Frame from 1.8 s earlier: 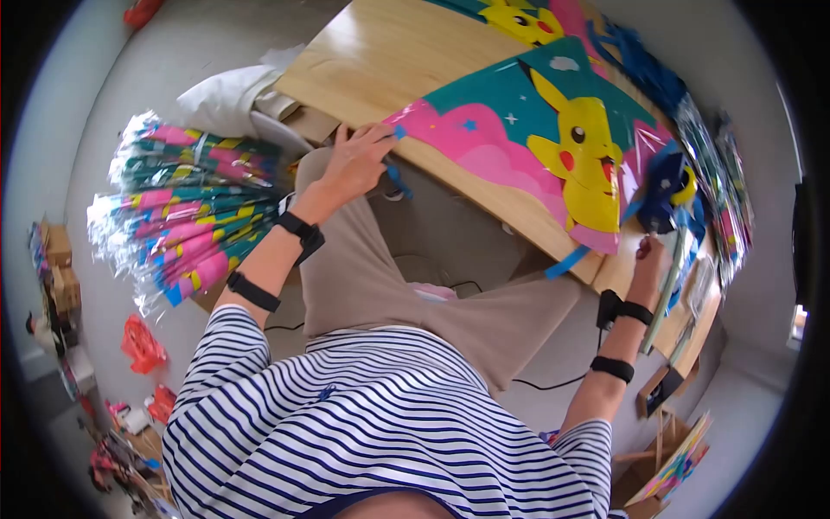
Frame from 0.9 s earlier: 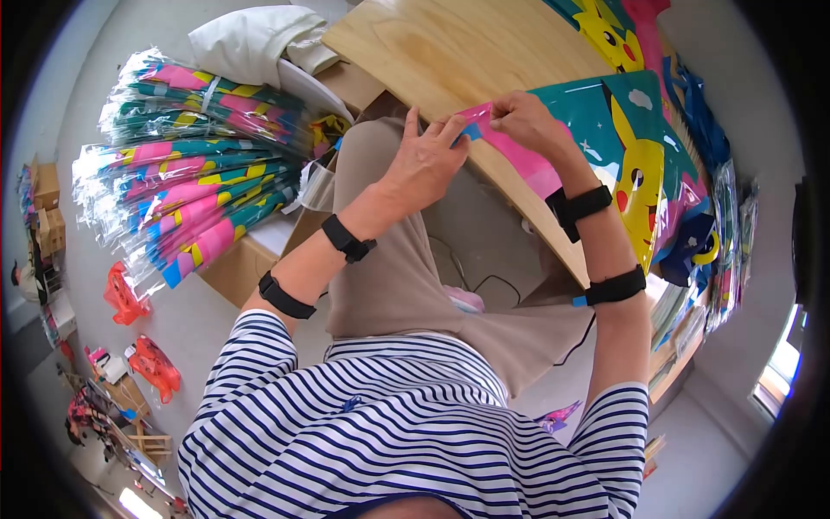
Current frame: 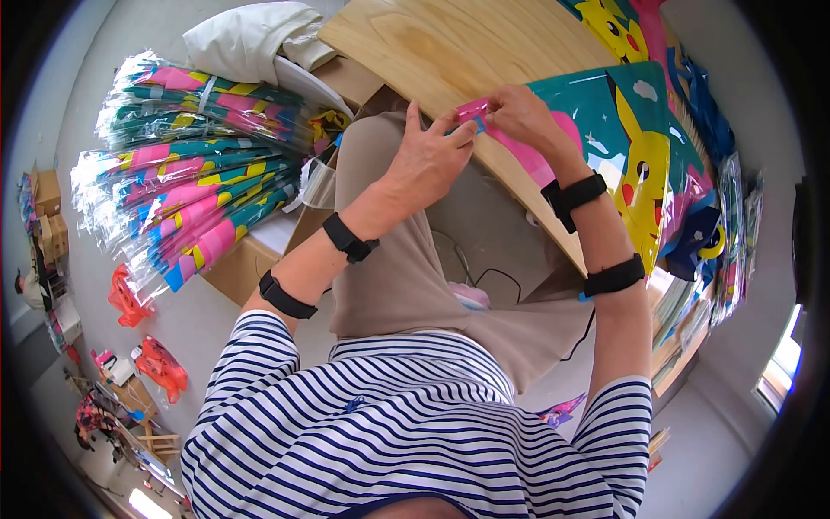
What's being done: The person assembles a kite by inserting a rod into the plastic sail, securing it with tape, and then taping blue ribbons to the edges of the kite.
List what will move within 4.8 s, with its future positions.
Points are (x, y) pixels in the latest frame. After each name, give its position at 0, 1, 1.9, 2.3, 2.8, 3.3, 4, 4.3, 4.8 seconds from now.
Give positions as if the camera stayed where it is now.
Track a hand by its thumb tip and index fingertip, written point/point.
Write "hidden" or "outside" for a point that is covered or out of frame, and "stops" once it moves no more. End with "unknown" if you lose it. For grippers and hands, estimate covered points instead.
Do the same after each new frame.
Pikachu plastic kite sail: (620, 158) (619, 160) (628, 176) (625, 167) (606, 152) (603, 143) (600, 144) (610, 101) (597, 104)
blue ribbon: (477, 126) (470, 127) (469, 177) (489, 178) (443, 137) (394, 69) (413, 81) (418, 18) (383, 60)
left hand: (451, 153)/(468, 132) (451, 154)/(466, 137) (452, 167)/(477, 139) (489, 123)/(484, 110) (441, 54)/(432, 46) (317, 15)/(308, 17) (469, 14)/(465, 8) outside outside
right hand: (495, 116)/(494, 114) (485, 116)/(499, 117) (483, 119)/(491, 117) (644, 210)/(663, 209) (635, 216)/(638, 219) (626, 220)/(637, 214) (626, 224)/(639, 218) (632, 213)/(650, 200) (619, 195)/(644, 186)

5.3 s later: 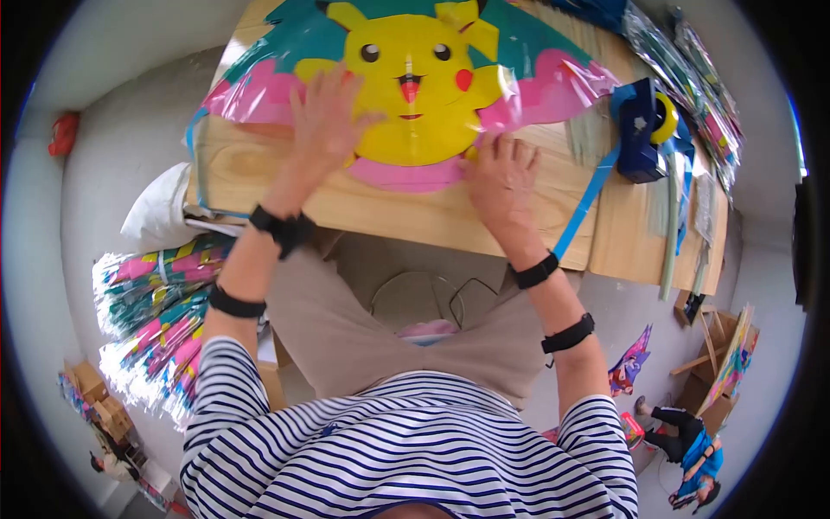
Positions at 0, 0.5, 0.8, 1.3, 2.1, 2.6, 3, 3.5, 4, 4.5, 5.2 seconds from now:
Pikachu plastic kite sail: (409, 75) (387, 88) (406, 98) (402, 107) (403, 103) (459, 108) (462, 111) (456, 104) (453, 92) stops
blue ribbon: (193, 140) (193, 140) (193, 140) hidden hidden (213, 113) (217, 100) stops
blue ribbon: (685, 175) (685, 175) (685, 175) (685, 175) (685, 175) (685, 175) (685, 175) (685, 175) (685, 175) (685, 175) (682, 234)
left hand: (361, 110)/(346, 72) (367, 181)/(353, 124) (398, 191)/(377, 134) (382, 208)/(369, 146) (382, 210)/(370, 147) (440, 213)/(427, 151) (447, 206)/(434, 146) (449, 207)/(431, 143) (444, 200)/(434, 141) (446, 274)/(452, 249) (483, 274)/(491, 255)
right hand: (463, 164)/(490, 136) (473, 178)/(487, 145) (477, 174)/(499, 136) (561, 141)/(574, 121) (598, 100)/(603, 93) (670, 100)/(671, 91) (610, 116)/(609, 113) (476, 177)/(493, 140) (514, 171)/(530, 146) (675, 246)/(675, 253) (683, 245)/(681, 251)

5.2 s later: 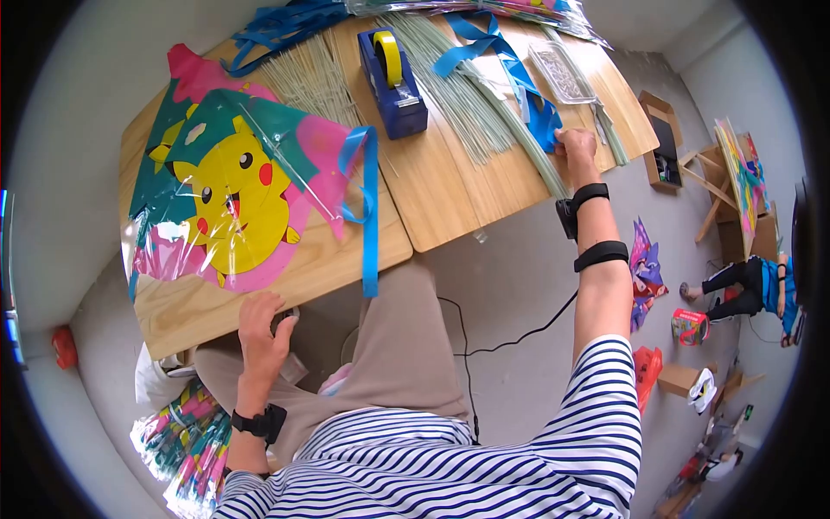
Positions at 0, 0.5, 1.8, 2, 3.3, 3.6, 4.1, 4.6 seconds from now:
blue ribbon: (542, 123) (556, 101) (250, 414) (238, 418) (224, 379) (224, 380) (239, 370) (247, 365)
left hand: (288, 321)/(279, 304) (299, 307)/(290, 287) (239, 407)/(242, 361) (244, 417)/(249, 399) (206, 379)/(217, 357) (198, 368)/(197, 348) (244, 370)/(229, 355) (245, 350)/(239, 340)
right hand: (556, 131)/(559, 139) (584, 103)/(584, 104) (274, 405)/(271, 401) (265, 395)/(259, 391) (248, 384)/(255, 384) (265, 390)/(269, 388) (238, 349)/(245, 352) (256, 356)/(262, 360)

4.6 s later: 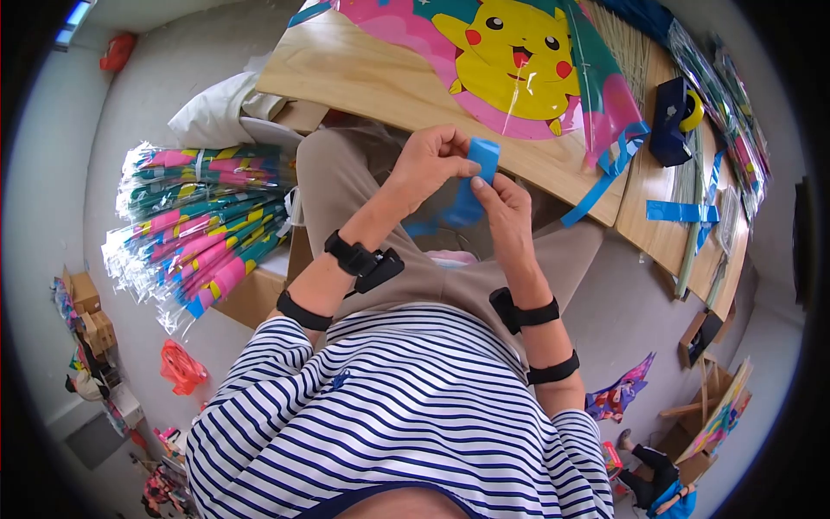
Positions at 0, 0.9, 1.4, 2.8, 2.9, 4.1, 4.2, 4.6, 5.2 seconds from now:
blue ribbon: (473, 182) (486, 124) (487, 124) (484, 124) (485, 124) (489, 129) stops
left hand: (475, 167)/(474, 152) (483, 159)/(496, 139) (486, 159)/(497, 140) stops
right hand: (475, 181)/(470, 189) (467, 176)/(461, 175) (470, 176)/(462, 172) (511, 152)/(499, 125) (510, 152)/(499, 126) (683, 166)/(687, 169) (696, 158)/(695, 161) (693, 140)/(691, 148) (680, 165)/(674, 164)

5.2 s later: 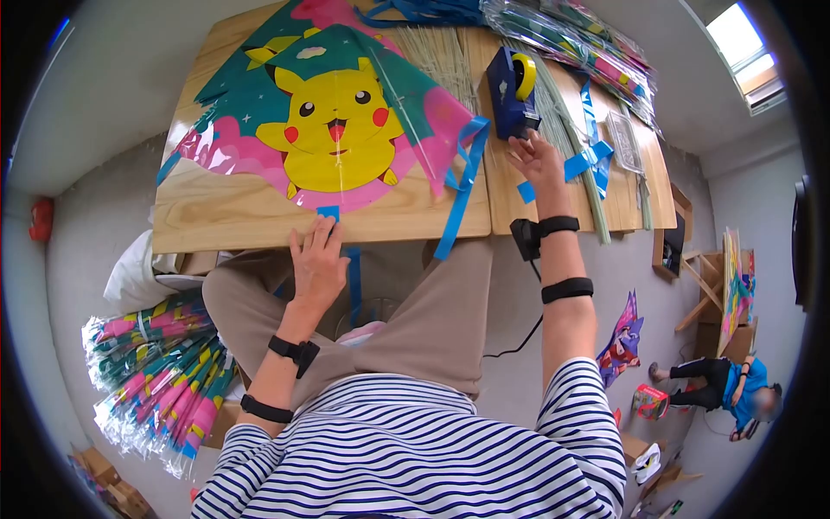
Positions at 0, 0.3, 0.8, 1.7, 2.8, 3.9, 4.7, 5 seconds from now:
right hand: (533, 132)/(528, 134) (538, 142)/(526, 146) (526, 136)/(526, 139) (348, 174)/(350, 169) (324, 193)/(322, 191) (322, 196)/(327, 184) (322, 202)/(329, 191) (326, 208)/(330, 196)

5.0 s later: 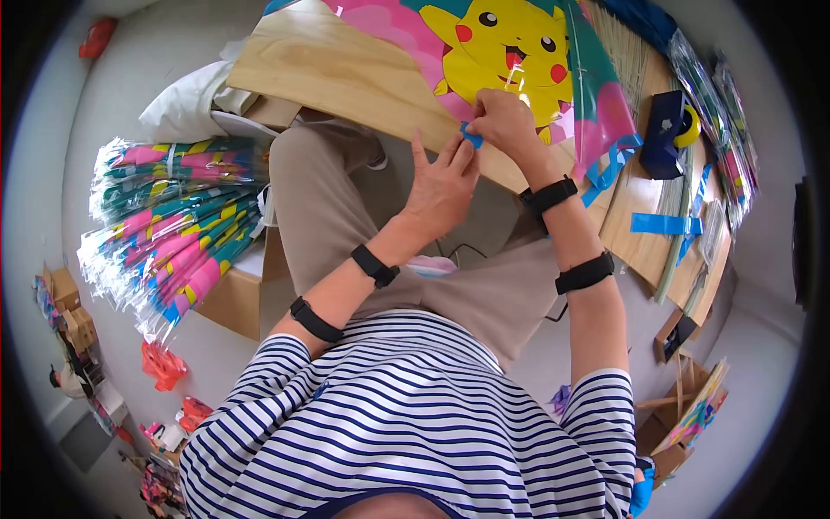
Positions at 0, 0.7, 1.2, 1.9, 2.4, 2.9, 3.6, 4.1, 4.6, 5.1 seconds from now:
right hand: (472, 127)/(481, 117) (550, 109)/(556, 106) (688, 155)/(681, 161) (674, 177)/(669, 176) (672, 180)/(662, 176) (666, 178)/(662, 174) (662, 173)/(660, 173) (661, 172)/(659, 173) (511, 124)/(516, 123) (487, 120)/(487, 117)

